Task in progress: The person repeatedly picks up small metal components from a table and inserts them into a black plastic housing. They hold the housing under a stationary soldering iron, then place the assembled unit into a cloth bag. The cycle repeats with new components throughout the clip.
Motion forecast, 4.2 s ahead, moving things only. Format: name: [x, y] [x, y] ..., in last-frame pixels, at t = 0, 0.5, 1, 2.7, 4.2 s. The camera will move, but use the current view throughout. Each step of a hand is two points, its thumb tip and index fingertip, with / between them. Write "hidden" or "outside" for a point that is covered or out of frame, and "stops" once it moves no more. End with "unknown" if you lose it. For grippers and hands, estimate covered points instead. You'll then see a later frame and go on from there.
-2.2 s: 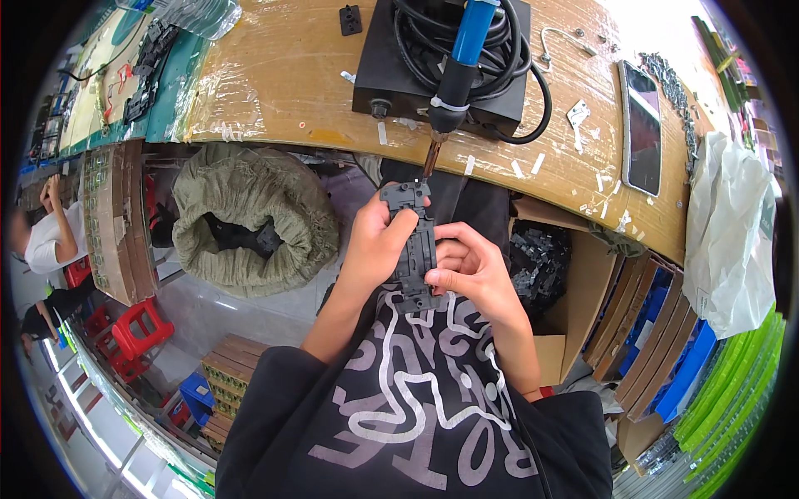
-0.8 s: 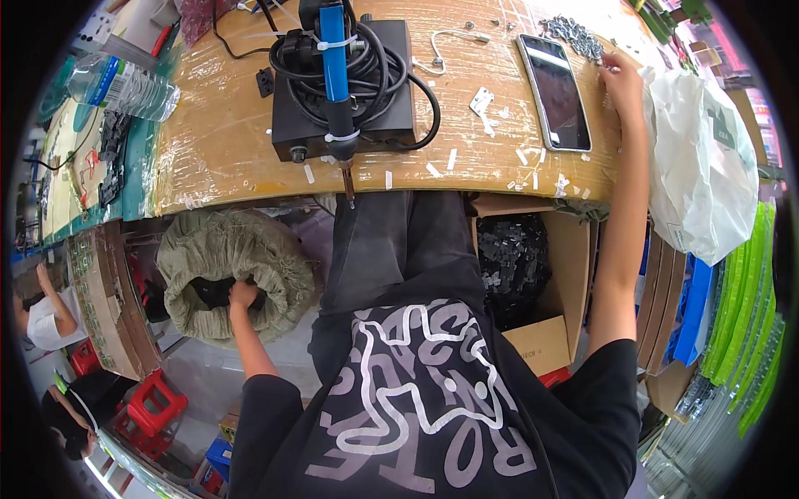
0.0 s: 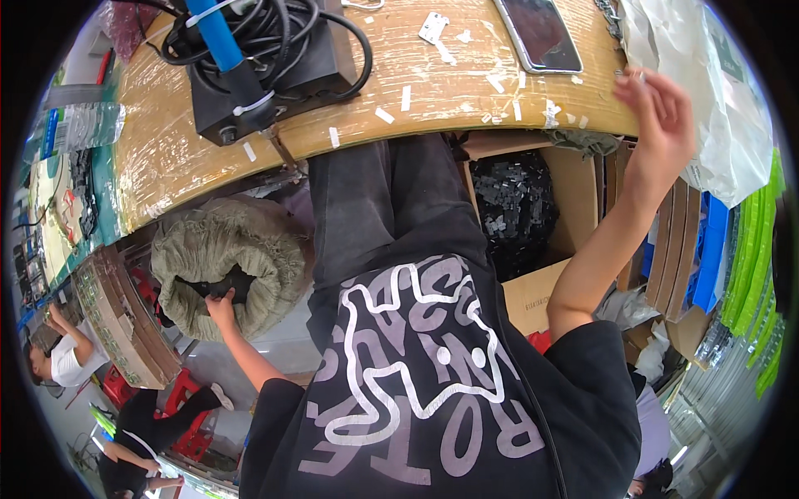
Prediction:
black plastic housing: [222, 288] [217, 297] [280, 280] [373, 278] [371, 302]
small metal component: [621, 76] [507, 176] [409, 222] [430, 228] hidden
left hand: [230, 289]/[221, 291] [220, 299]/[216, 296] [265, 268]/[251, 245] [358, 304]/[317, 299] [383, 265]/[412, 263]
right hand: [635, 80]/[639, 70] [514, 175]/[515, 167] [420, 224]/[418, 211] [439, 221]/[464, 217] [413, 254]/[402, 250]

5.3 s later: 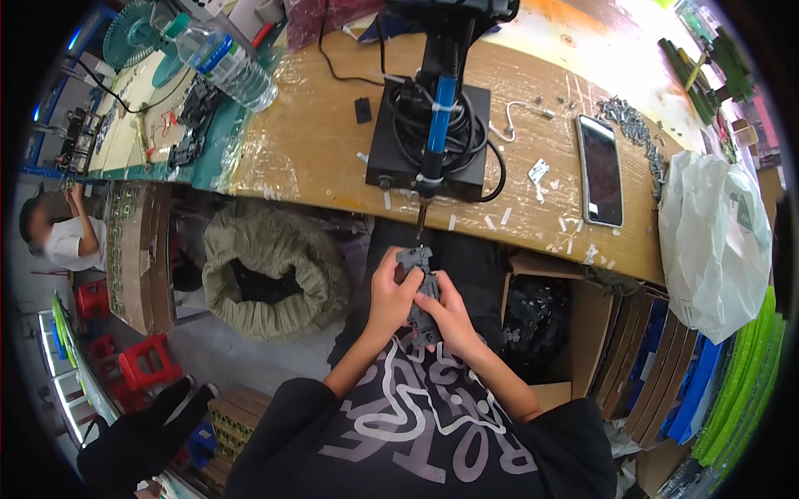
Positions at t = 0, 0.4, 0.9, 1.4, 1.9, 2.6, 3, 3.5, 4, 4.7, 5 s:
black plastic housing: [421, 296] [417, 289] [418, 288] [418, 286] [417, 283] [416, 283] [416, 282] [420, 285] [419, 281] [456, 295] [548, 315]
left hand: [417, 267]/[418, 259] [414, 260]/[418, 252] [415, 259]/[420, 251] [414, 256]/[418, 250] [414, 252]/[417, 246] [414, 251]/[417, 246] [414, 250]/[417, 246] [416, 254]/[420, 248] [415, 259]/[424, 251] [423, 261]/[427, 251] [281, 254]/[282, 250]
right hand: [418, 293]/[419, 281] [414, 289]/[416, 269] [416, 288]/[418, 268] [416, 284]/[417, 266] [414, 279]/[415, 261] [413, 283]/[413, 259] [414, 282]/[413, 260] [416, 284]/[417, 264] [415, 285]/[417, 264] [462, 281]/[466, 269] [542, 294]/[558, 294]

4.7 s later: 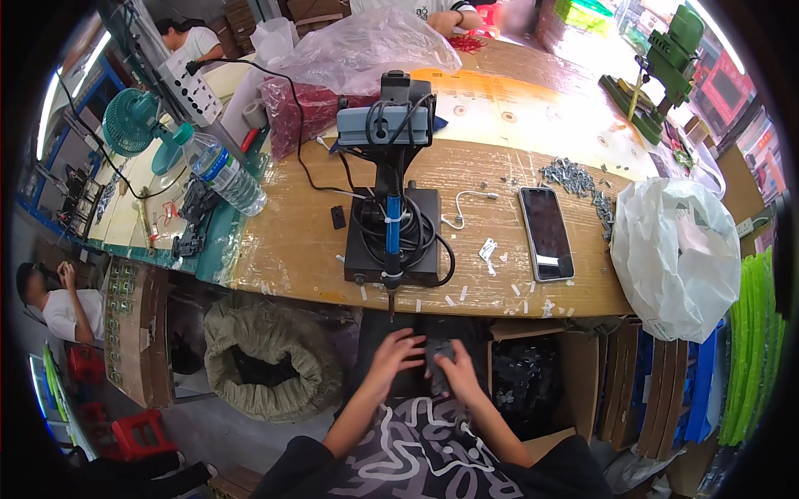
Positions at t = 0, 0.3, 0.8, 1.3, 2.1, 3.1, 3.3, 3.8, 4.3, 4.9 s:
black plastic housing: [438, 367] [537, 372] hidden hidden hidden hidden hidden hidden hidden hidden
black plastic housing: hidden hidden hidden hidden hidden [256, 369] [240, 374] [230, 370] [348, 384] [407, 380]
small metal component: hidden hidden hidden hidden hidden hidden hidden hidden [576, 228] [469, 367]
left hand: [405, 341]/[408, 332] [278, 341]/[279, 338] [279, 362]/[272, 354] [291, 369]/[282, 362] [283, 380]/[283, 370] [262, 374]/[257, 367] [246, 376]/[240, 371] [209, 373]/[212, 367] [338, 356]/[360, 331] [403, 364]/[434, 332]
right hand: [442, 354]/[445, 343] [528, 354]/[544, 351] [553, 373]/[550, 371] [625, 260]/[630, 254] [584, 189]/[583, 185] [591, 193]/[592, 189] [591, 195]/[592, 191] [592, 197]/[594, 189] [577, 235]/[581, 226] [470, 368]/[478, 360]

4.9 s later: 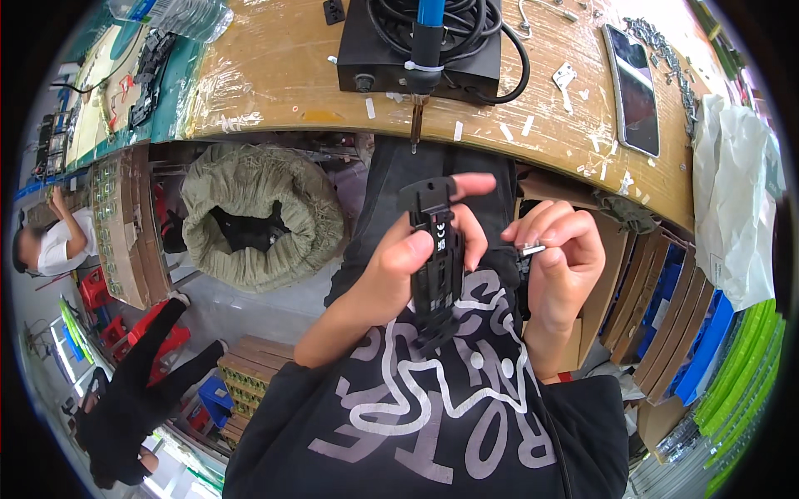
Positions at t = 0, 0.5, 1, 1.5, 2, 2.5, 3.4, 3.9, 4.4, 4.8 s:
black plastic housing: [434, 262] [442, 257] [440, 303] [428, 300] [430, 292] [417, 223] [414, 222] [412, 213] stops
small metal component: [533, 249] [526, 237] [487, 262] [475, 257] hidden hidden hidden hidden hidden hidden
left hand: [433, 238]/[481, 180] [464, 253]/[467, 244] [489, 290]/[481, 298] [469, 285]/[459, 294] [449, 248]/[479, 266] [415, 188]/[416, 174] [413, 187]/[409, 173] [409, 180]/[403, 165] [413, 182]/[405, 161] [416, 179]/[405, 162]
right hand: [536, 251]/[547, 239] [522, 241]/[540, 226] [491, 263]/[502, 249] [480, 253]/[490, 240] [493, 243]/[485, 235] [443, 225]/[439, 203] [432, 252]/[431, 215] [429, 240]/[427, 207] [434, 243]/[430, 207] [436, 239]/[430, 206]

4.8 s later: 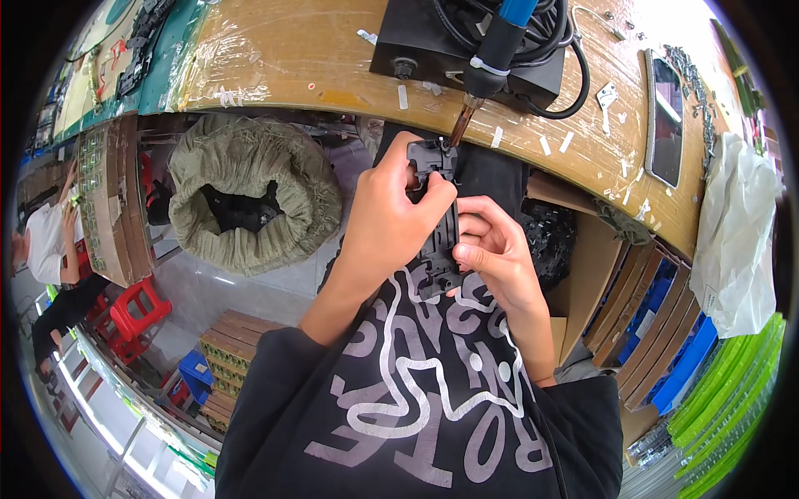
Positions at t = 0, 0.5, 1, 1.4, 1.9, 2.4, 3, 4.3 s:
black plastic housing: [436, 218] [432, 223] [432, 217] [437, 220] [435, 223] [529, 221] hidden hidden
left hand: [441, 180]/[430, 159] [433, 190]/[426, 171] [431, 181]/[424, 162] [435, 181]/[429, 162] [433, 186]/[426, 169] [294, 177]/[288, 180] [278, 195]/[267, 183] [236, 219]/[230, 208]
right hand: [456, 248]/[450, 209] [451, 254]/[449, 215] [449, 248]/[448, 209] [453, 257]/[458, 211] [452, 259]/[455, 216] [532, 220]/[537, 210] [642, 248]/[650, 244] [689, 112]/[690, 112]

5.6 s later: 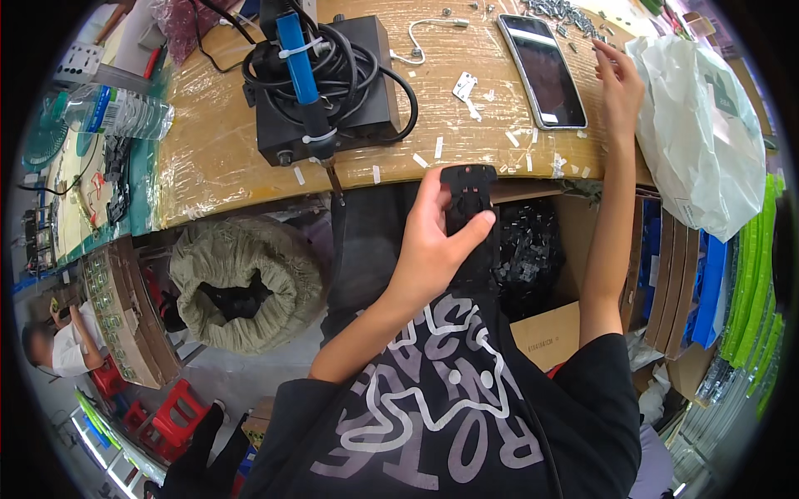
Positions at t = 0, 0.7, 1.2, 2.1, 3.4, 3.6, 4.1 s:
black plastic housing: [472, 231] [471, 250] [473, 259] hidden [386, 285] [365, 270] [362, 265]
small metal component: hidden [523, 198] [515, 208] [513, 213] hidden hidden hidden
left hand: [489, 220]/[469, 174] [477, 208]/[515, 211] [477, 226]/[520, 237] unknown
right hand: [595, 52]/[593, 41] [533, 198]/[539, 191] [526, 208]/[532, 200] [518, 216]/[527, 207] [404, 247]/[403, 219] [388, 288]/[383, 270] [386, 289]/[381, 266]

